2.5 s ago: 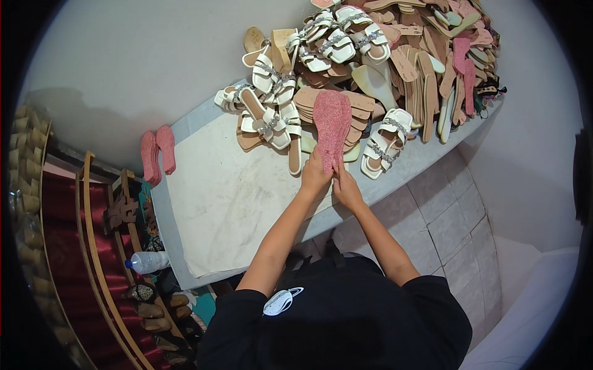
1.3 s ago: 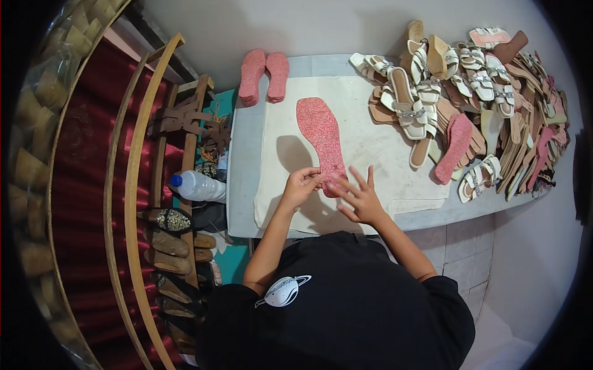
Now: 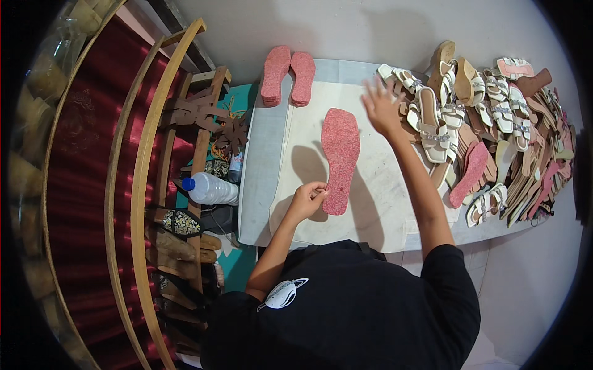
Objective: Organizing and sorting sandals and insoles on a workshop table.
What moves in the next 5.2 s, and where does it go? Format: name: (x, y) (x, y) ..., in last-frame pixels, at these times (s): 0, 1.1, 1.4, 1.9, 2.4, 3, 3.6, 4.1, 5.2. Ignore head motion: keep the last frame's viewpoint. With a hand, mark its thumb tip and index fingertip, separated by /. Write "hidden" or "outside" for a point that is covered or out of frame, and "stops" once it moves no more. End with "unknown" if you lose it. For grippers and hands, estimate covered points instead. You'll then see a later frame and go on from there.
pink speckled insole with dark mark: (341, 159) (316, 90) (304, 78) stops
left hand: (328, 193)/(327, 187) (307, 122)/(306, 118) (300, 116)/(291, 102) (307, 114)/(288, 100) (306, 112)/(292, 98) (306, 116)/(294, 98) (360, 157)/(357, 139) (427, 195)/(432, 178) (455, 205)/(454, 178)
right hand: (361, 97)/(366, 80) (325, 125)/(325, 121) (313, 103)/(313, 101) (311, 104)/(312, 100) (309, 103)/(312, 99) (311, 105)/(317, 102) (372, 158)/(374, 153) (436, 198)/(438, 194) (460, 202)/(460, 196)

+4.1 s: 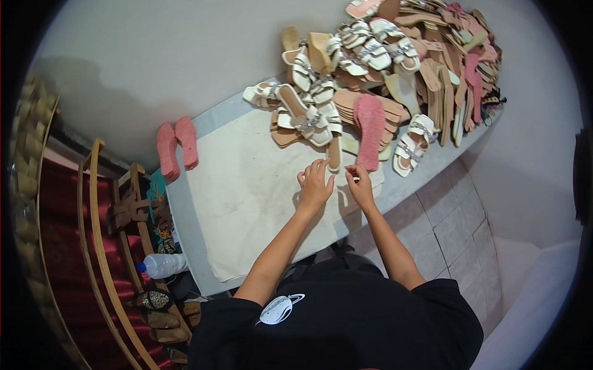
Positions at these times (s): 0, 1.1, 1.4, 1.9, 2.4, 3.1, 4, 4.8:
pink speckled insole: (371, 131) (373, 127) (368, 124) (290, 156) (231, 182) (222, 187) (211, 186) (185, 145)
left hand: (332, 177)/(327, 160) (375, 167)/(356, 144) (374, 169)/(354, 143) (294, 184)/(294, 178) (242, 208)/(243, 200) (234, 215)/(235, 207) (227, 212)/(227, 205) (200, 176)/(192, 170)
right hand: (346, 174)/(347, 168) (379, 161)/(377, 155) (372, 159)/(371, 149) (320, 186)/(315, 171) (266, 204)/(251, 186) (233, 156)/(219, 139) (229, 165)/(222, 151) (210, 163)/(212, 150)

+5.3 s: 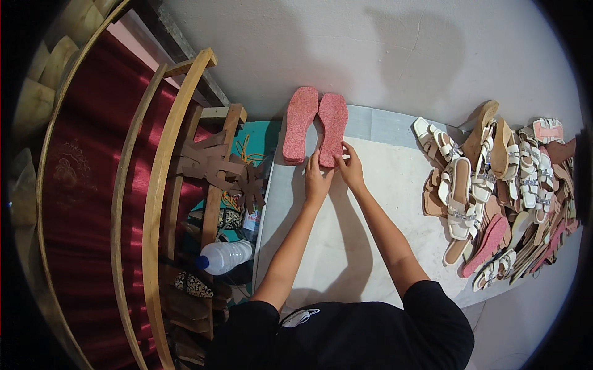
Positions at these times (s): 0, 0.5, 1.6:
pink speckled insole: (333, 129) (333, 128) (358, 152)
left hand: (332, 170)/(317, 149) (330, 169)/(320, 151) (419, 241)/(424, 226)
right hand: (336, 155)/(342, 142) (334, 158)/(340, 145) (425, 242)/(430, 232)

